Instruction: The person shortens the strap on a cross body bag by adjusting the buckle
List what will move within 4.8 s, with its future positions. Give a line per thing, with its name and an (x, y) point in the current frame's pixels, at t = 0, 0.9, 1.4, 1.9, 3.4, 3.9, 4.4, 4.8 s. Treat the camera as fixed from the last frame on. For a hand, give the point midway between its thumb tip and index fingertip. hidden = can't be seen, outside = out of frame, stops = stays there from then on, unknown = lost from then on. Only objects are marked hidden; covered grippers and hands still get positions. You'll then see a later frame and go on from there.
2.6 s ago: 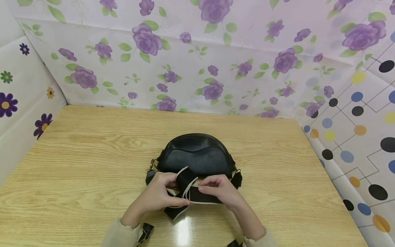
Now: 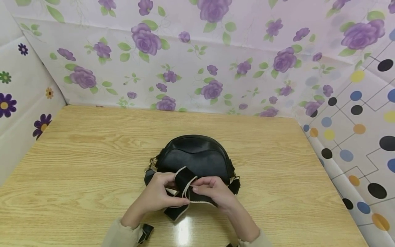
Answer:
right hand: (190, 187) (191, 193) (191, 190) (190, 189) (193, 186) (193, 190) (194, 190) (198, 188)

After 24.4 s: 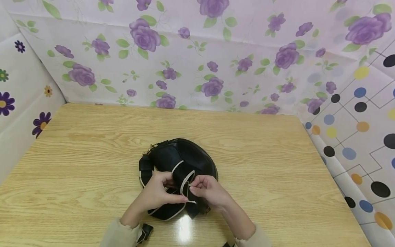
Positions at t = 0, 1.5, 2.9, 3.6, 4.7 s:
right hand: (188, 188) (188, 194) (186, 193) (184, 204) (187, 195)

